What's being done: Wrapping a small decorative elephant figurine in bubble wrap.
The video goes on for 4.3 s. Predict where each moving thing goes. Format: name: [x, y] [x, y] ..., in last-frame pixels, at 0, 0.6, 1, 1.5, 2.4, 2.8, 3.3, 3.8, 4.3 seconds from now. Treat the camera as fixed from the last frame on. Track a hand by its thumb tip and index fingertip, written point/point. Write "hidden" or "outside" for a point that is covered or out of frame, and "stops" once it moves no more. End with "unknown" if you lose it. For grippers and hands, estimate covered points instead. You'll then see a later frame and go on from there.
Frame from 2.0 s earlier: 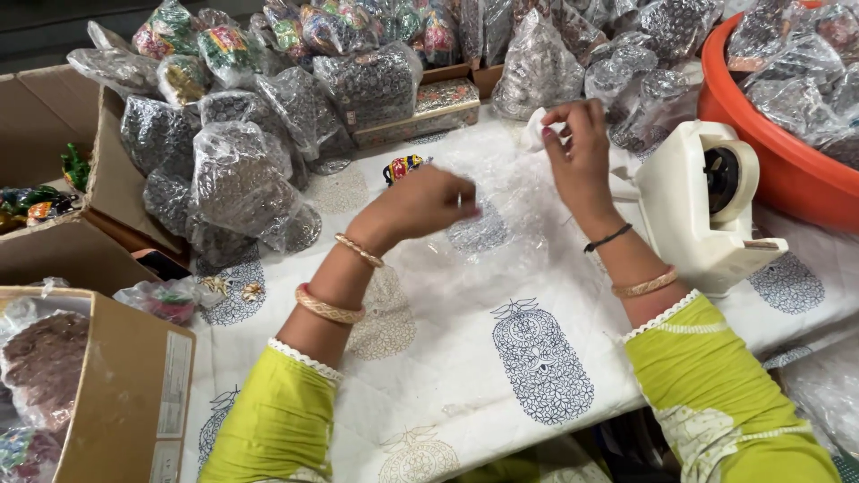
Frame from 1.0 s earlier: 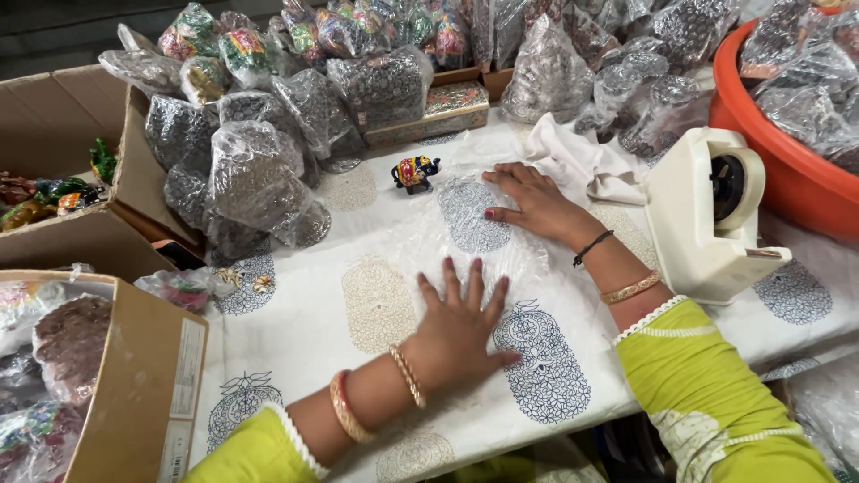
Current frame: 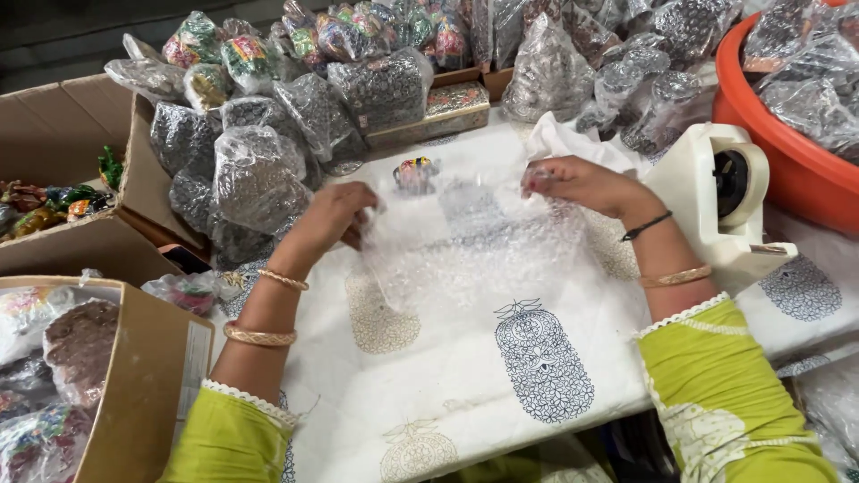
clear bubble wrap sheet: [472, 244] [491, 242] [472, 258] [447, 265] [452, 262] [459, 263] stops
left hand: [366, 192]/[378, 195] [490, 297]/[493, 240] [474, 293]/[464, 255] [442, 245]/[426, 219] [435, 262]/[437, 233] [444, 279]/[461, 249] [443, 274]/[452, 242] [456, 303]/[445, 211] [453, 305]/[441, 196]
right hand: [532, 185]/[524, 190] [532, 213]/[529, 172] [487, 249]/[461, 221] [452, 264]/[451, 245] [474, 274]/[486, 257] [479, 203]/[489, 174] [474, 275]/[473, 245] [460, 241]/[453, 217] [459, 242]/[463, 234]

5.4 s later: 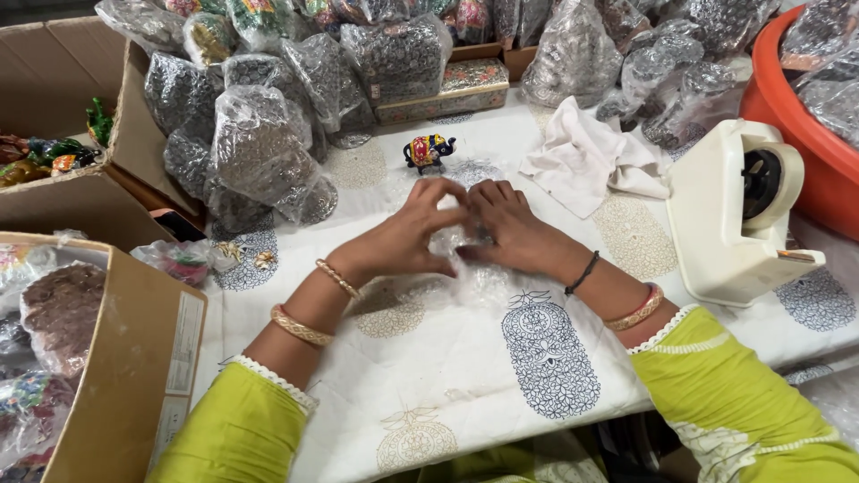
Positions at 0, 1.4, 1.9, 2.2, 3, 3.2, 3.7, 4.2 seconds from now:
small painted elephant figurine: [428, 152] [428, 152] [428, 152] [428, 152] [495, 111] [499, 166] [467, 212] [461, 231]
clear bubble wrap sheet: [467, 255] [476, 229] [476, 227] [475, 230] [475, 241] [472, 245] [469, 258] [467, 259]
left hand: [448, 273]/[470, 230] [489, 298]/[510, 246] [487, 299]/[512, 247] [486, 304]/[504, 232] [482, 305]/[475, 238] [475, 276]/[469, 235] [468, 274]/[454, 197] [460, 248]/[452, 208]
right hand: [459, 255]/[462, 204] [507, 178]/[514, 152] [505, 171]/[518, 141] [541, 134]/[549, 120] [485, 124]/[504, 94] [487, 185]/[498, 152] [467, 228]/[472, 192] [477, 220]/[471, 200]

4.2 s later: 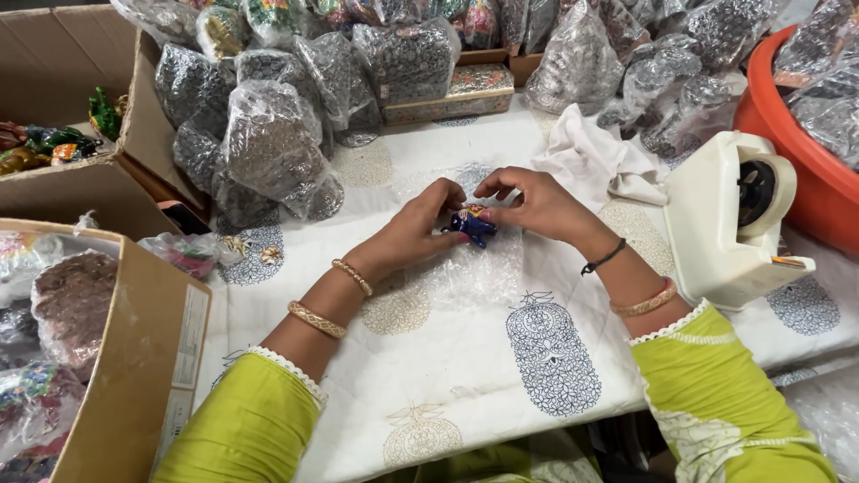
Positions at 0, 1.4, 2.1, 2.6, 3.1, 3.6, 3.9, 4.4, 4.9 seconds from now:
left hand: [468, 241]/[461, 201] [456, 239]/[446, 195] [427, 207]/[422, 161] [470, 200]/[472, 195] [454, 197]/[459, 188] [472, 232]/[472, 207] [470, 237]/[476, 226] [477, 254]/[485, 236] [477, 253]/[485, 238]
right hand: [486, 214]/[480, 195] [488, 226]/[480, 207] [482, 229]/[477, 228] [478, 235]/[480, 207] [492, 235]/[477, 219] [480, 238]/[478, 214] [479, 243]/[477, 198] [500, 244]/[499, 214] [499, 231]/[498, 215]

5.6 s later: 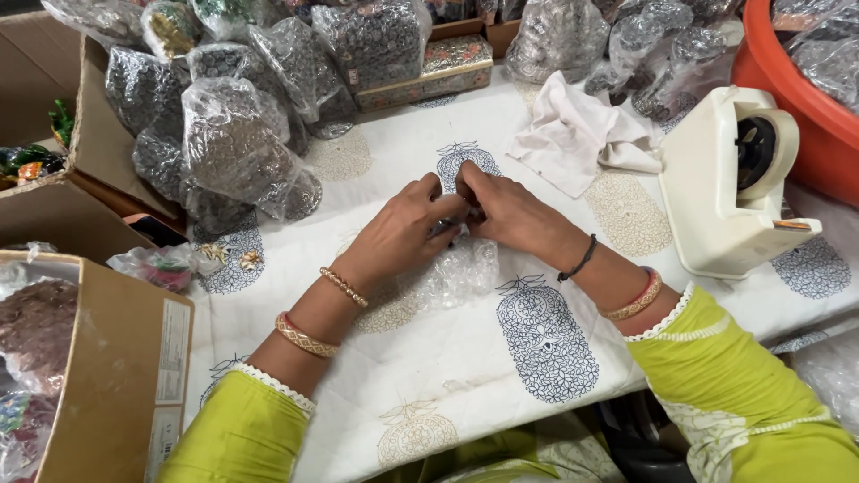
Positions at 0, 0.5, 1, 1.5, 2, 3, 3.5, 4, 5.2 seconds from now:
clear bubble wrap sheet: [458, 262] [444, 255] [449, 256] [471, 248] [471, 245] [466, 248] [458, 240] [460, 236] [446, 214]
left hand: [454, 234]/[459, 209] [438, 215]/[434, 195] [402, 249]/[430, 231] [455, 231]/[470, 206] [445, 225]/[457, 188] [458, 236]/[449, 222] [454, 236]/[452, 215] [454, 231]/[450, 216] [457, 228]/[455, 187]
right hand: [466, 228]/[468, 189] [451, 231]/[460, 210] [452, 227]/[457, 208] [464, 229]/[460, 205] [457, 226]/[460, 208] [463, 238]/[459, 208] [462, 228]/[459, 191] [501, 246]/[461, 225] [459, 211]/[469, 193]

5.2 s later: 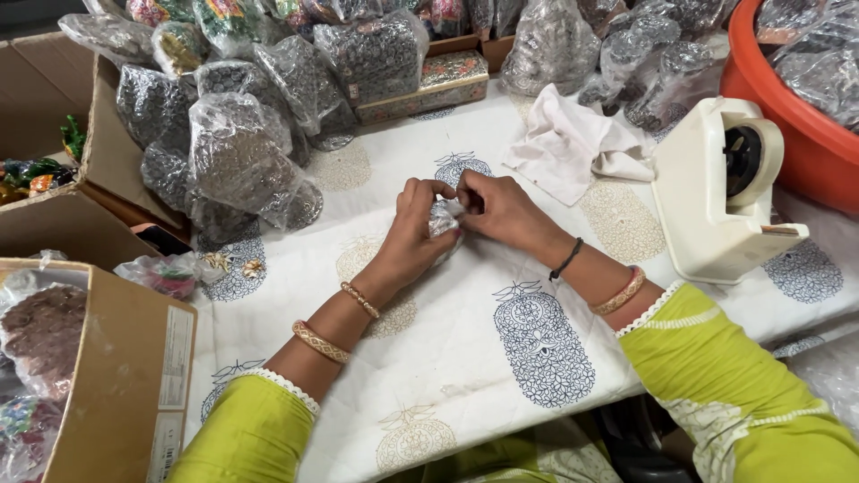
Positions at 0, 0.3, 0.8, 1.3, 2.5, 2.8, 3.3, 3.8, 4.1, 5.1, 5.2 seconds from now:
small painted elephant figurine: [444, 219] [448, 221] [441, 216] [451, 223] [444, 218] [444, 220] [445, 223] [441, 219] [440, 218] [445, 187] [454, 172]
clear bubble wrap sheet: [444, 221] [448, 221] [441, 217] [451, 223] [444, 219] [444, 225] [446, 230] [442, 228] [440, 225] [445, 187] [454, 172]
left hand: [455, 235]/[452, 195] [462, 237]/[459, 196] [454, 230]/[454, 190] [463, 238]/[465, 203] [454, 235]/[454, 199] [458, 237]/[450, 193] [459, 240]/[450, 194] [457, 236]/[447, 190] [456, 235]/[448, 192] [464, 226]/[433, 155] [453, 196]/[415, 153]
right hand: [457, 219]/[467, 201] [455, 215]/[463, 201] [462, 214]/[455, 201] [465, 222]/[444, 201] [455, 224]/[453, 206] [467, 226]/[447, 203] [464, 233]/[445, 205] [468, 220]/[461, 209] [460, 228]/[448, 197] [463, 188]/[457, 179] [470, 176]/[469, 165]

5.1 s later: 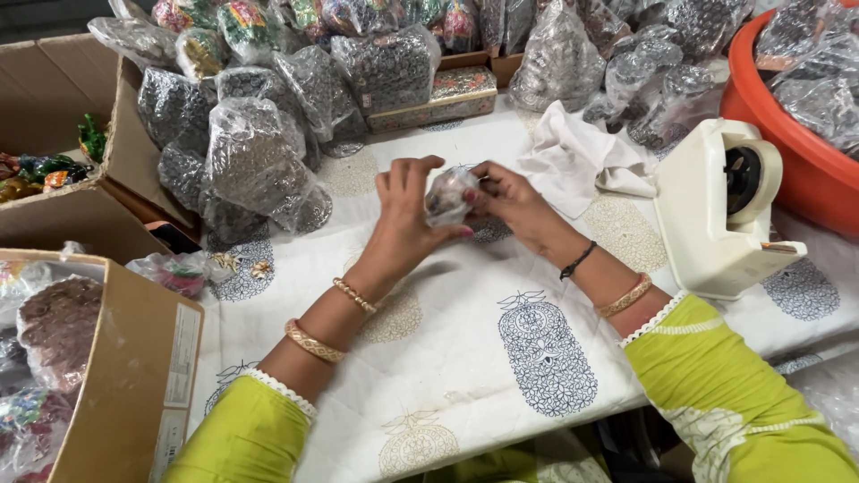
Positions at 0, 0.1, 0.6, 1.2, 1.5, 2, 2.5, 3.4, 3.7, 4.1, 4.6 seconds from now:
small painted elephant figurine: [451, 196] [460, 181] [431, 184] [445, 195] [445, 198] [449, 197] [445, 200] [455, 217] [445, 201] stops
clear bubble wrap sheet: [451, 196] [460, 181] [433, 184] [445, 195] [445, 198] [449, 197] [445, 200] [455, 218] [445, 201] stops
left hand: [468, 234]/[441, 164] [459, 204]/[423, 162] [438, 194]/[413, 152] [445, 215]/[442, 167] [445, 215]/[445, 171] [440, 211]/[443, 176] [439, 209]/[443, 181] [451, 224]/[453, 196] [440, 207]/[444, 183] [438, 199]/[441, 178] [436, 196]/[440, 176]
right hand: [468, 197]/[463, 188] [475, 185]/[474, 175] [458, 221]/[461, 191] [458, 214]/[456, 181] [458, 214]/[458, 183] [450, 223]/[453, 185] [461, 209]/[452, 189] [475, 187]/[470, 199] [473, 189]/[459, 190] [464, 199]/[451, 183] [457, 212]/[450, 176]

